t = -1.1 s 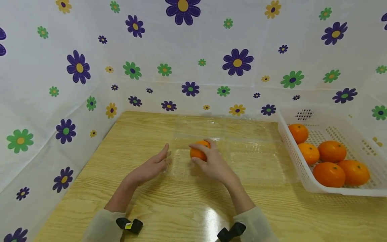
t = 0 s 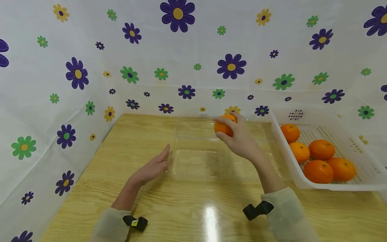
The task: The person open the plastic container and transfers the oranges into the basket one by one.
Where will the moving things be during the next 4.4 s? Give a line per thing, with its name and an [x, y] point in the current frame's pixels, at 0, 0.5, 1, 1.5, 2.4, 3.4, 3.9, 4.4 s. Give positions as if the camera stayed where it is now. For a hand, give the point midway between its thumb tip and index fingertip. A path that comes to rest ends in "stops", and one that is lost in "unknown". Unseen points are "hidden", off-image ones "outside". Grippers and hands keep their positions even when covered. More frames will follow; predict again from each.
orange: [226, 125] [250, 116] [277, 116] [298, 115] [309, 130] [305, 136] [303, 139] [304, 140]
right hand: [208, 127] [231, 117] [256, 117] [275, 116] [289, 128] [285, 132] stops

